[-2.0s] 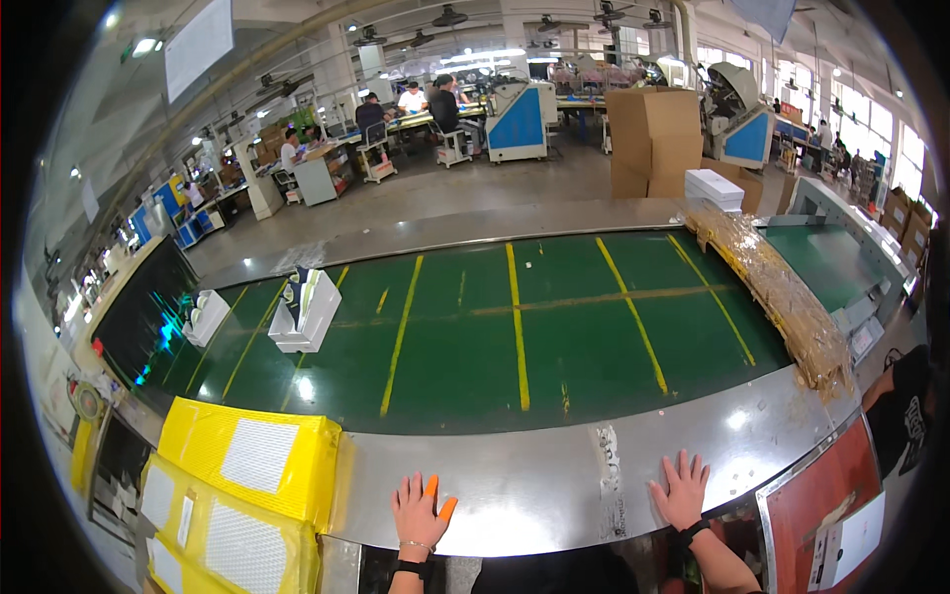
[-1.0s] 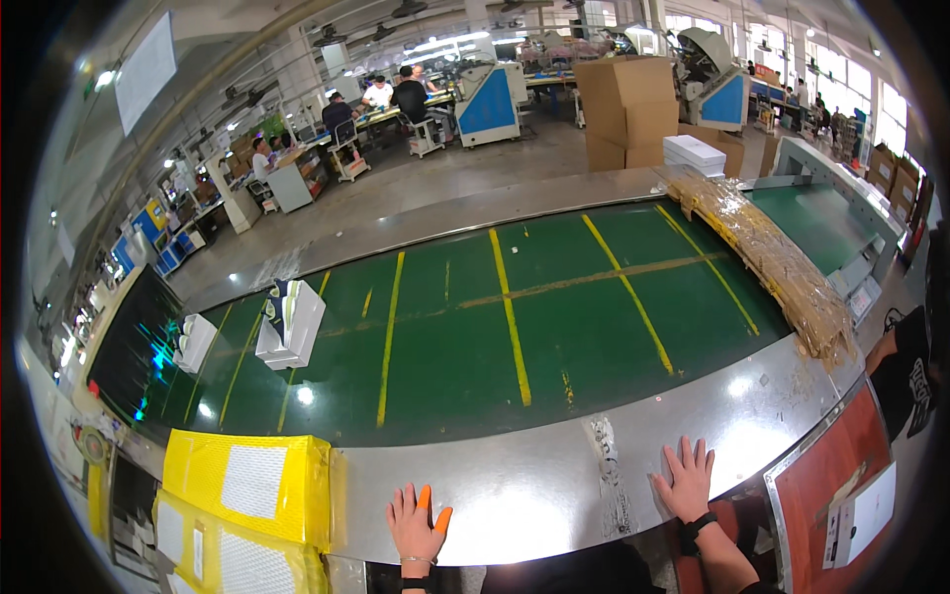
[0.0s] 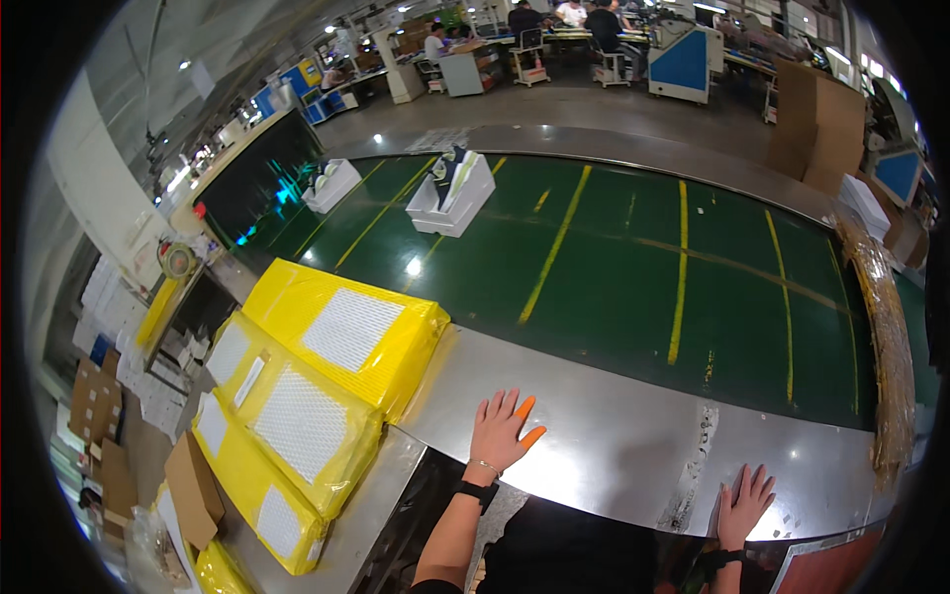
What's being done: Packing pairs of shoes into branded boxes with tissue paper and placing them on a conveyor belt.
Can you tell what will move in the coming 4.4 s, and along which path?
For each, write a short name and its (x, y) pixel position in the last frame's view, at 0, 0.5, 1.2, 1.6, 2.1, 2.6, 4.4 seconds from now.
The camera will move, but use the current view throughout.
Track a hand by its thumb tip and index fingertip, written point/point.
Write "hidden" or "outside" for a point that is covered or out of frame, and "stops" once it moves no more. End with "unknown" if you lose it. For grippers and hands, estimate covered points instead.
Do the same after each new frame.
left hand: (542, 429)/(529, 400) (537, 429)/(524, 400) (530, 430)/(519, 397) (525, 428)/(514, 397) stops

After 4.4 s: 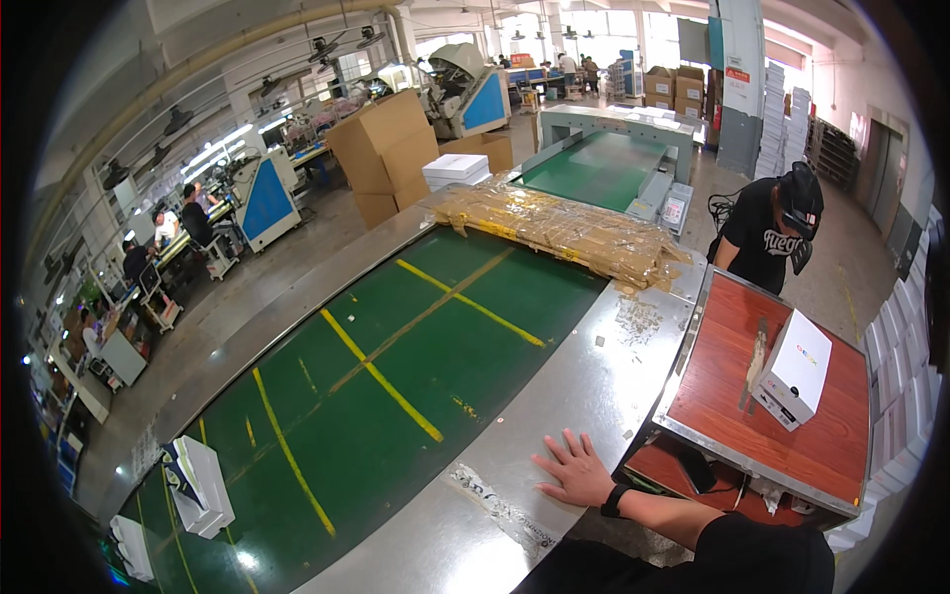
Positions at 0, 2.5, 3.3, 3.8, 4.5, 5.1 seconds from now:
left hand: outside outside outside outside outside (234, 551)/(213, 546)

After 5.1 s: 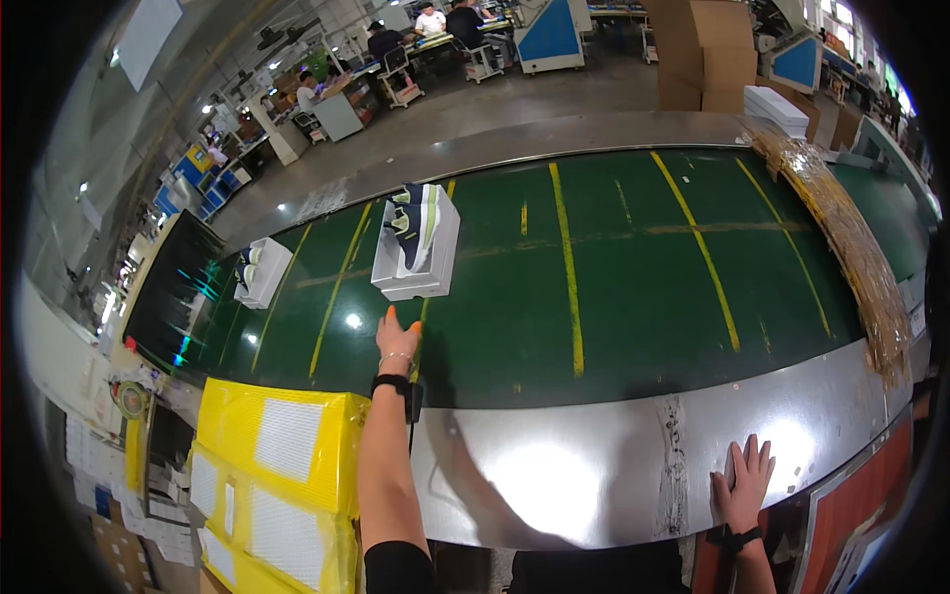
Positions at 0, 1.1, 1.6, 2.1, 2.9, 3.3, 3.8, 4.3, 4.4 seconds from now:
white shoe box base: (414, 255) (536, 416) (572, 477) (583, 464) (507, 421) (456, 472) (450, 467) stops
white GEOX box lid: (416, 290) (529, 489) (549, 546) (558, 534) (617, 509) (586, 476) (630, 458) (620, 478) (620, 478)
navy sneaker with white sole: (410, 203) (553, 352) (581, 476) (647, 462) (814, 442) (802, 452) stops
navy sneaker with white sole: (416, 230) (568, 416) (596, 515) (620, 497) (769, 435) (768, 447) stops
left hand: (417, 325)/(389, 308) (572, 481)/(581, 470) (590, 540)/(606, 529) (584, 534)/(599, 523) (562, 550)/(551, 549) (517, 545)/(505, 525) outside/(268, 592) outside outside
right hand: (718, 482)/(737, 450) (710, 478)/(727, 447) (611, 495)/(595, 457) (664, 505)/(693, 457) (757, 476)/(786, 449) (621, 529)/(621, 528) (683, 518)/(677, 503) outside/(514, 573) outside/(431, 583)

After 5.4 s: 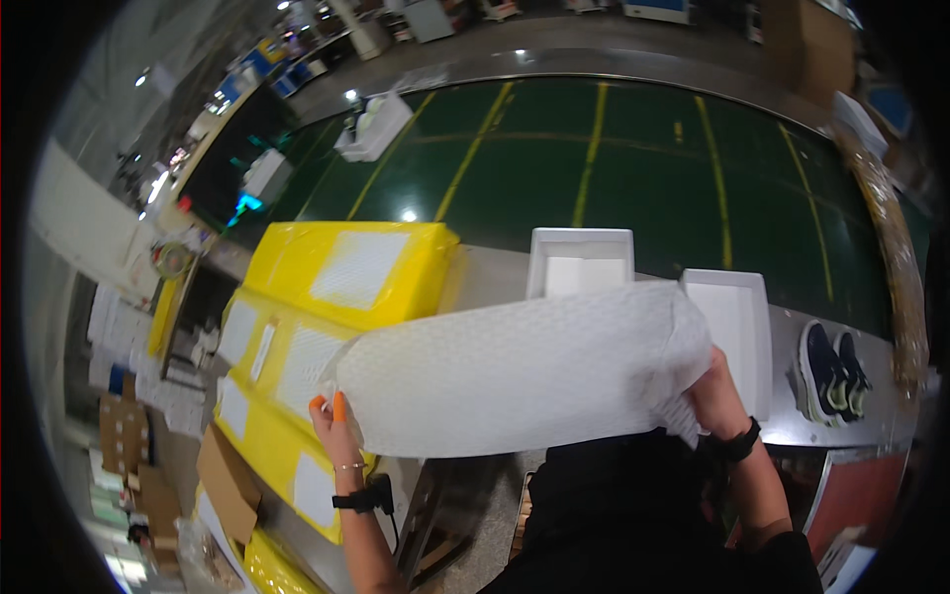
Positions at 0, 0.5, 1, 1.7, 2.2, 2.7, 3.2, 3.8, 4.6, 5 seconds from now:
navy sneaker with white sole: (849, 376) (849, 376) (849, 374) (640, 279) (542, 312) (579, 348) hidden hidden hidden hidden
navy sneaker with white sole: (819, 373) (819, 373) (819, 373) (819, 373) (819, 373) (819, 373) (819, 373) (848, 348) (600, 314) (607, 321)
patterned white tissue paper sheet: (517, 371) (596, 310) (595, 314) (560, 305) (513, 292) (609, 331) (631, 347) (642, 343) (639, 350) (646, 346)
left hand: (337, 396)/(330, 397) (439, 287)/(427, 286) (429, 301)/(417, 298) (424, 295)/(410, 290) (452, 309)/(473, 292) (521, 346)/(534, 331) (602, 360)/(617, 329) (598, 370)/(595, 329) (595, 304)/(591, 290) (590, 314)/(592, 311)
right hand: (662, 374)/(657, 347) (739, 331)/(742, 307) (843, 395)/(859, 368) (657, 282)/(659, 275) (549, 315)/(571, 298) (575, 364)/(604, 334) (708, 363)/(714, 331) (839, 399)/(853, 400) (640, 414)/(651, 356) (690, 383)/(683, 373)

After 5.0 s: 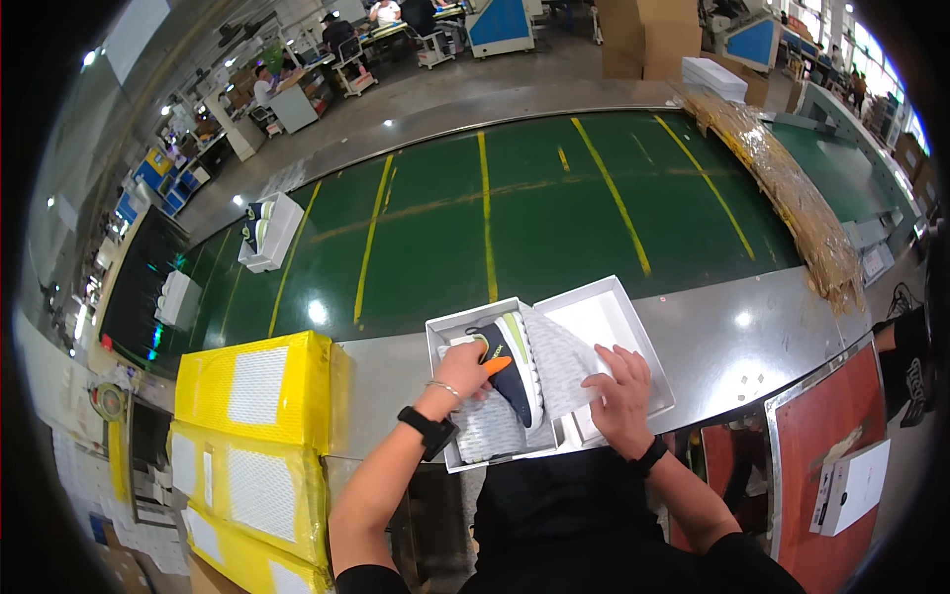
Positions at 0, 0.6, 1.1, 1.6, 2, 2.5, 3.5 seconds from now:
white shoe box base: (490, 386) (490, 386) (490, 386) (490, 386) (474, 392) (466, 391) (824, 186)
white GEOX box lid: (604, 356) (604, 356) (593, 356) (586, 316) (468, 381) (461, 382) (832, 169)
patterned white tissue paper sheet: (546, 379) (482, 367) (482, 378) (468, 394) hidden hidden hidden
left hand: (489, 367)/(490, 364) (480, 371)/(474, 341) (498, 437)/(472, 415) (456, 379)/(448, 357) (449, 410)/(418, 367) (434, 405)/(436, 392) (463, 424)/(440, 398)
right hand: (601, 394)/(590, 389) (489, 501)/(480, 500) (563, 408)/(544, 373) (668, 376)/(673, 305) (533, 425)/(530, 383) (516, 414)/(516, 389) (815, 207)/(798, 205)

